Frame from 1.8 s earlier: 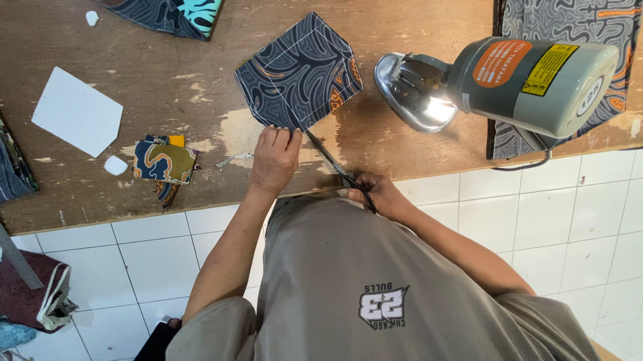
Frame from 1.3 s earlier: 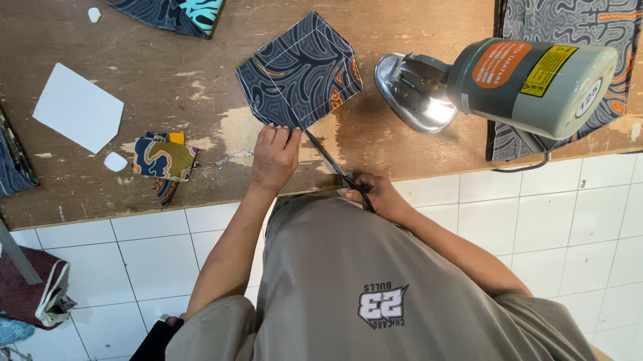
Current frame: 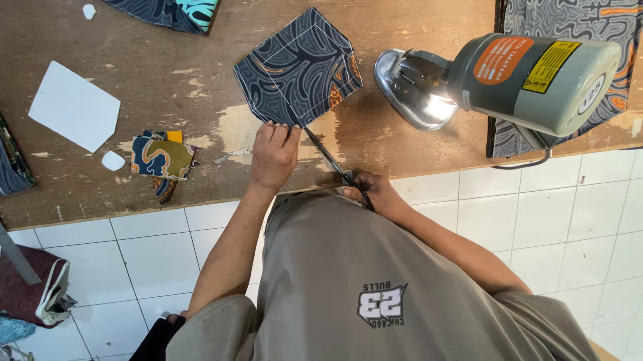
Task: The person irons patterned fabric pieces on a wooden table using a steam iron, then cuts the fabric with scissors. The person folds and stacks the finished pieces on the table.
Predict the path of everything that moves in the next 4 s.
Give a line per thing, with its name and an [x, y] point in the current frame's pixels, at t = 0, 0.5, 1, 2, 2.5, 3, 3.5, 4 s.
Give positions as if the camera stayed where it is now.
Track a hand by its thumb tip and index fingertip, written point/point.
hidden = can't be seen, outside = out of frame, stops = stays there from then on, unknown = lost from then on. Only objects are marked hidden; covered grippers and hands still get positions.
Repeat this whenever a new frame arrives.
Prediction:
black tailor scissors: [340, 170] [340, 170] [342, 170] [344, 178] [384, 156] [335, 111] [287, 102] [287, 102]
small dark pocket-shaped fabric pieces: [298, 68] [298, 68] [298, 67] [301, 74] [289, 89] [209, 113] [170, 106] [177, 96]
left hand: [296, 136]/[298, 127] [296, 137]/[298, 127] [297, 136]/[299, 127] [295, 135]/[297, 128] [274, 143]/[279, 135] [178, 140]/[154, 124] [165, 111]/[154, 111] [175, 79]/[173, 74]
right hand: [344, 192]/[355, 195] [346, 192]/[356, 195] [345, 192]/[355, 195] [348, 199]/[355, 201] [380, 180]/[397, 186] [335, 146]/[351, 138] [231, 107]/[239, 81] [216, 134]/[224, 96]

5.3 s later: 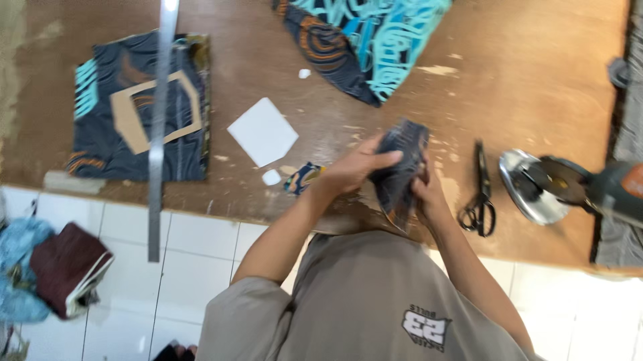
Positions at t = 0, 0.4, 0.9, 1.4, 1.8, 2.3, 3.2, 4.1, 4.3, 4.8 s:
small dark pocket-shaped fabric pieces: [399, 172] [406, 165] [427, 175] [435, 185] [448, 178] [444, 201] stops
large turquoise and black patterned fabric stack: [367, 35] [367, 35] [367, 35] outside [392, 5] [358, 74] [371, 57] [388, 97] [394, 111] [385, 101]
small white tailor's chalk: [304, 73] [304, 73] [304, 73] [304, 73] [304, 73] [304, 73] [304, 73] [304, 73] [304, 73] [290, 124]
left hand: [399, 154]/[410, 137] [370, 155]/[369, 139] [376, 160]/[386, 154] [409, 114]/[409, 88] [394, 113]/[398, 109] [325, 166]/[328, 155] [354, 121]/[337, 93] [355, 67]/[367, 35] [361, 72]/[366, 40] [286, 129]/[288, 119]
right hand: [416, 183]/[419, 145] [440, 179]/[464, 153] [451, 200]/[462, 195] [418, 227]/[436, 211] [431, 210]/[441, 208] [373, 164]/[401, 131] [438, 86]/[464, 64] [363, 189]/[386, 167] [352, 200]/[363, 170] [348, 181]/[346, 151]

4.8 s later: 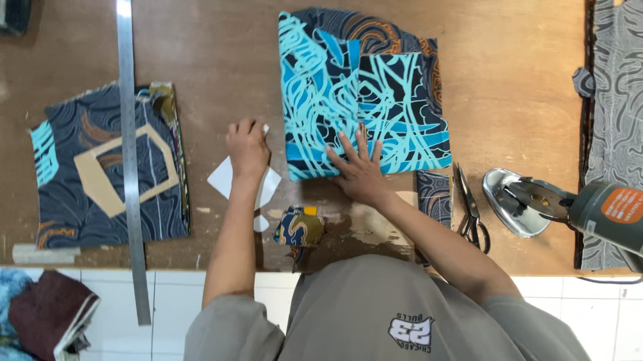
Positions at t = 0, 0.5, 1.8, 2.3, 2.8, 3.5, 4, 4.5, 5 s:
large turquoise and black patterned fabric stack: [362, 98] [367, 71] stops
small white tailor's chalk: [265, 129] [245, 123] hidden hidden [239, 246] [55, 187] [4, 166] [3, 160] [1, 154]
small multicolored fabric scraps: [298, 230] [298, 230] [298, 230] [298, 230] [298, 230] [298, 230] [315, 217] [310, 197] [327, 191]
left hand: [263, 136]/[264, 126] [246, 130]/[244, 124] [261, 216]/[265, 206] [253, 238]/[257, 216] [240, 247]/[245, 239] [69, 200]/[73, 193] [2, 161]/[4, 163] unknown
right hand: [333, 181]/[328, 152] [352, 196]/[346, 184] [330, 199]/[334, 181] [326, 192]/[332, 174] [336, 187]/[345, 172] [357, 183]/[363, 179] [342, 199]/[357, 191] [322, 187]/[338, 179] [326, 101]/[330, 83]

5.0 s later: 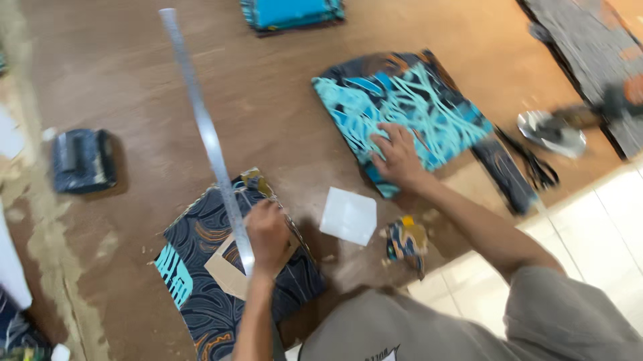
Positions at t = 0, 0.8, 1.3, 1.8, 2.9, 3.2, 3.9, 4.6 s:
folded bright blue fabric stack: [291, 13] outside [258, 58] [265, 135] outside outside outside outside
left hand: [280, 215]/[280, 210] [322, 184]/[308, 172] [289, 157]/[276, 152] [279, 143]/[266, 138] outside outside outside outside
right hand: [375, 154]/[375, 138] [312, 10]/outside [277, 94]/[266, 71] [279, 101]/[279, 94] outside/[291, 336] outside outside outside

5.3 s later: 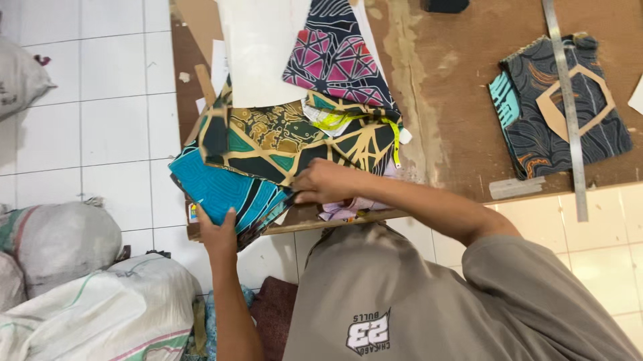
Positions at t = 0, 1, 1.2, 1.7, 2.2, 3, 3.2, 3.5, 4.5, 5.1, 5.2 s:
folded bright blue fabric stack: [229, 191] [245, 164] [245, 164] [245, 164] hidden hidden hidden hidden hidden hidden hidden
green and gold patterned fabric: [296, 140] [323, 118] [328, 106] [341, 108] [445, 101] outside stops
large white paper pattern: [263, 45] [285, 35] [283, 32] outside [330, 10] [330, 10] [330, 10] [330, 10] [330, 10] hidden hidden
yellow measuring tape: [354, 120] [373, 77] [379, 85] [363, 82] [361, 70] stops
long steel ruler: [563, 75] [563, 75] [563, 75] [563, 75] [563, 75] outside outside outside outside stops
cardboard pocket frame template: [575, 102] [575, 102] [575, 102] [575, 102] [575, 102] outside outside outside outside outside outside
dark grey swirl fabric stack with turquoise corner: [561, 105] [561, 105] [561, 105] [561, 105] [561, 105] [561, 105] [561, 105] [561, 105] [627, 199] [614, 217] [628, 219]
left hand: [233, 207]/[201, 197] [261, 152]/[269, 139] [246, 119]/[252, 113] [235, 116]/[241, 112] [352, 138]/[364, 126] [593, 162]/[597, 145] [585, 157]/[593, 133] [543, 163]/[537, 165] [532, 172]/[528, 155] [615, 182]/[619, 166] [609, 167]/[614, 148]
right hand: [301, 189]/[302, 184] [414, 66]/[404, 68] [422, 76]/[412, 77] [416, 81]/[423, 70] [498, 194]/[512, 189] outside outside outside/[635, 193] [612, 248]/[607, 233] [610, 266]/[600, 251] [607, 268]/[597, 253]

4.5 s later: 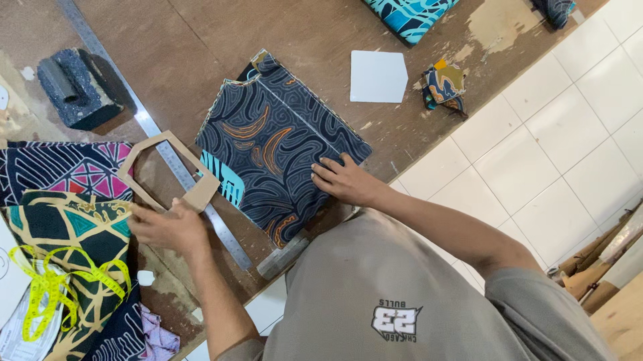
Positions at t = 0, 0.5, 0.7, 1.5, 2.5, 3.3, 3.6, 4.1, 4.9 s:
dark grey swirl fabric stack with turquoise corner: [278, 145] [296, 171] [299, 171] [303, 165] [289, 66] hidden hidden hidden hidden
left hand: [177, 200]/[141, 201] [284, 109]/[274, 88] [266, 99]/[249, 76] [244, 137]/[230, 139] [411, 71]/[401, 58] outside outside outside outside
right hand: [329, 186]/[313, 176] [338, 208]/[325, 196] [341, 208]/[328, 197] [339, 210]/[325, 200] [586, 181]/[579, 171] outside outside outside outside

